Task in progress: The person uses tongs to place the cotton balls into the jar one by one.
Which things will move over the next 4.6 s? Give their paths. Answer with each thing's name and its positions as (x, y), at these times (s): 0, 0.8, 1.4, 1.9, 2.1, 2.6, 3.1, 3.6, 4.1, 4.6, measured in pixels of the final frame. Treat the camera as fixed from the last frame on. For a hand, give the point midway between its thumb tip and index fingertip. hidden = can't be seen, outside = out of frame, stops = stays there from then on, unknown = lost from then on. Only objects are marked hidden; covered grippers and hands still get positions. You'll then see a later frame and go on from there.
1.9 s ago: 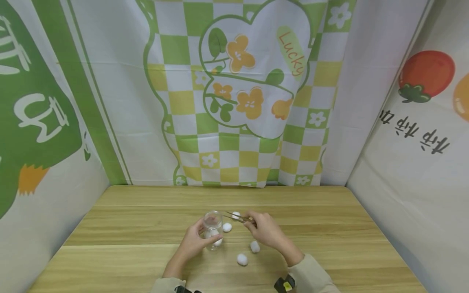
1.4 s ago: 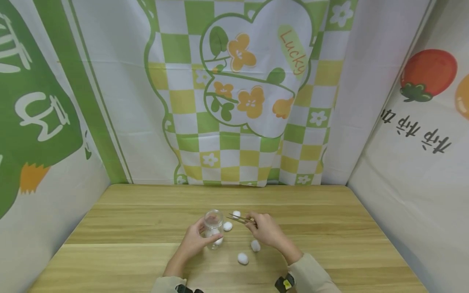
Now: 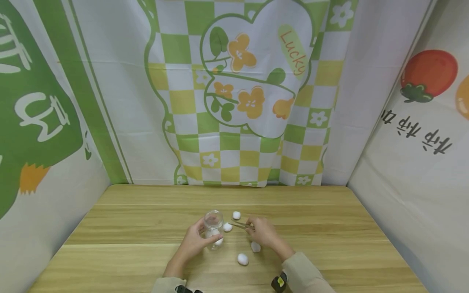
metal tongs: (241, 225) (239, 226) (239, 228) (240, 227) (240, 226) (243, 224) (245, 222) (246, 220) (247, 218) (248, 215)
white cotton ball: (228, 227) (228, 227) (228, 227) (228, 226) (227, 225) (229, 222) (231, 220) (232, 217) (232, 215) (232, 212)
right hand: (239, 226) (239, 228) (237, 231) (238, 228) (238, 227) (240, 225) (241, 224) (243, 222) (244, 220) (245, 218)

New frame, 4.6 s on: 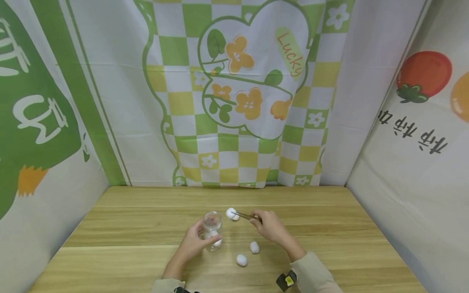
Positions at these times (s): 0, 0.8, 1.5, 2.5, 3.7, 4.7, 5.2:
metal tongs: (246, 216) (245, 213) (243, 212) (231, 219) (236, 217) (244, 214) (246, 217)
white cotton ball: (231, 212) (229, 210) (227, 209) (215, 217) hidden hidden hidden
right hand: (244, 219) (243, 216) (241, 215) (230, 222) (233, 219) (240, 218) (244, 219)

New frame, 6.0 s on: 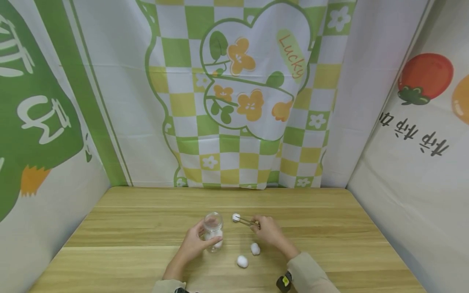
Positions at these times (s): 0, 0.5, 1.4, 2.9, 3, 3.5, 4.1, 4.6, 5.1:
white cotton ball: (236, 217) (236, 217) (236, 217) (236, 217) (235, 216) (234, 214) (235, 212) (234, 209) (230, 208)
right hand: (244, 224) (245, 222) (243, 223) (244, 221) (243, 221) (243, 219) (244, 217) (243, 215) (240, 214)

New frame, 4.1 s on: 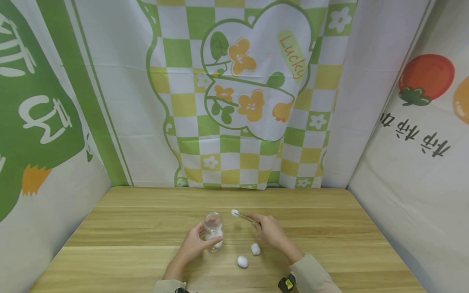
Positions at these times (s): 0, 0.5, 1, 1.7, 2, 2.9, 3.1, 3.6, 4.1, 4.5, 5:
metal tongs: (247, 218) (247, 216) (244, 214) (236, 218) (233, 221) (234, 226) (236, 226) (246, 228) (252, 231) (257, 237) (263, 242)
white cotton ball: (235, 212) (234, 209) (230, 208) (221, 213) (218, 216) (217, 221) (218, 222) hidden hidden hidden hidden
right hand: (244, 218) (243, 215) (240, 215) (233, 219) (230, 221) (230, 226) (232, 227) (239, 228) (244, 230) (251, 236) (257, 241)

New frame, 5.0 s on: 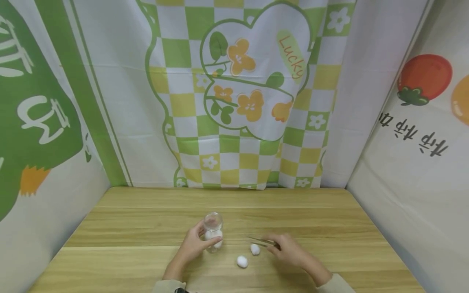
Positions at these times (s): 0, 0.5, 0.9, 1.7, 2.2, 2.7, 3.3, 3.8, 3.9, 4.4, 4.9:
metal tongs: (262, 242) (267, 245) (270, 246) (269, 247) (268, 249) (266, 246) (266, 243) (264, 239) (264, 238) (261, 232) (259, 227)
white cotton ball: (255, 249) (255, 249) (255, 249) (255, 249) (254, 247) (255, 244) (254, 241) (252, 237) (251, 235) (248, 228) (246, 224)
right hand: (256, 241) (263, 244) (265, 245) (264, 246) (263, 249) (263, 245) (263, 243) (260, 238) (259, 237) (257, 231) (255, 227)

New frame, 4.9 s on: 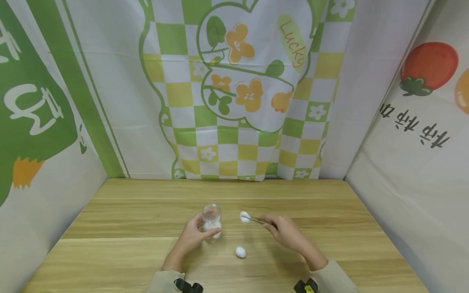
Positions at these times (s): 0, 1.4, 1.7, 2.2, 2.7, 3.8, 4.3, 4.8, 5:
metal tongs: (257, 220) (240, 212) (235, 212) (231, 212) (228, 212) (230, 214) (235, 215) stops
white cotton ball: (245, 216) (226, 208) (221, 210) (216, 209) (214, 209) hidden hidden hidden hidden
right hand: (254, 220) (236, 212) (231, 212) (227, 212) (225, 213) (227, 216) (232, 216) stops

